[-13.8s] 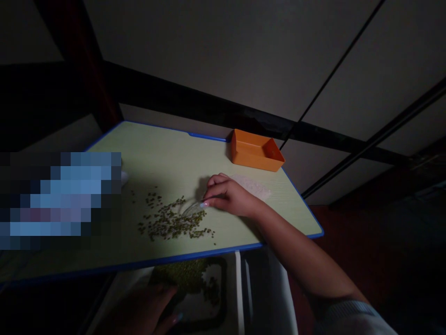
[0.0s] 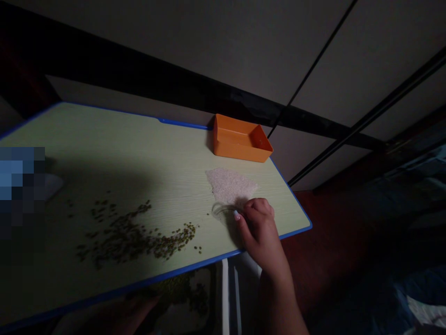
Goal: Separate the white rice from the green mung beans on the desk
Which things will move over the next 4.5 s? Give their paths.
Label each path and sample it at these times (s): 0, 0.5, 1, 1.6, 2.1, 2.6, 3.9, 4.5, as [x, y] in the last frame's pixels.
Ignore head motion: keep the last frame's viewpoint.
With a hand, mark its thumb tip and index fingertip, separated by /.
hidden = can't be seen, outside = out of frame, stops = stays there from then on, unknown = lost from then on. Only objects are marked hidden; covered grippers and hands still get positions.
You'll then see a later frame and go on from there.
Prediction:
clear plastic scraper tool: [224, 210] [207, 210] [205, 233] [214, 236] [213, 244] [212, 240] [216, 231] [210, 237]
right hand: [237, 214]/[241, 227] [220, 212]/[223, 222] [219, 229]/[224, 240] [228, 232]/[234, 244] [227, 237]/[234, 250] [227, 235]/[232, 248] [230, 228]/[236, 242] [225, 234]/[232, 245]

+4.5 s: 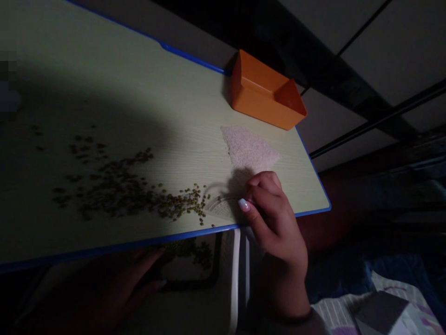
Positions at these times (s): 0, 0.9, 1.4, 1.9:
clear plastic scraper tool: [223, 202] [222, 210] [204, 221] [237, 203]
left hand: [154, 278]/[162, 249] [153, 278]/[164, 249] [159, 277]/[168, 249] [155, 276]/[162, 262]
right hand: [243, 201]/[249, 215] [241, 206]/[249, 220] [226, 215]/[233, 228] [257, 202]/[262, 217]

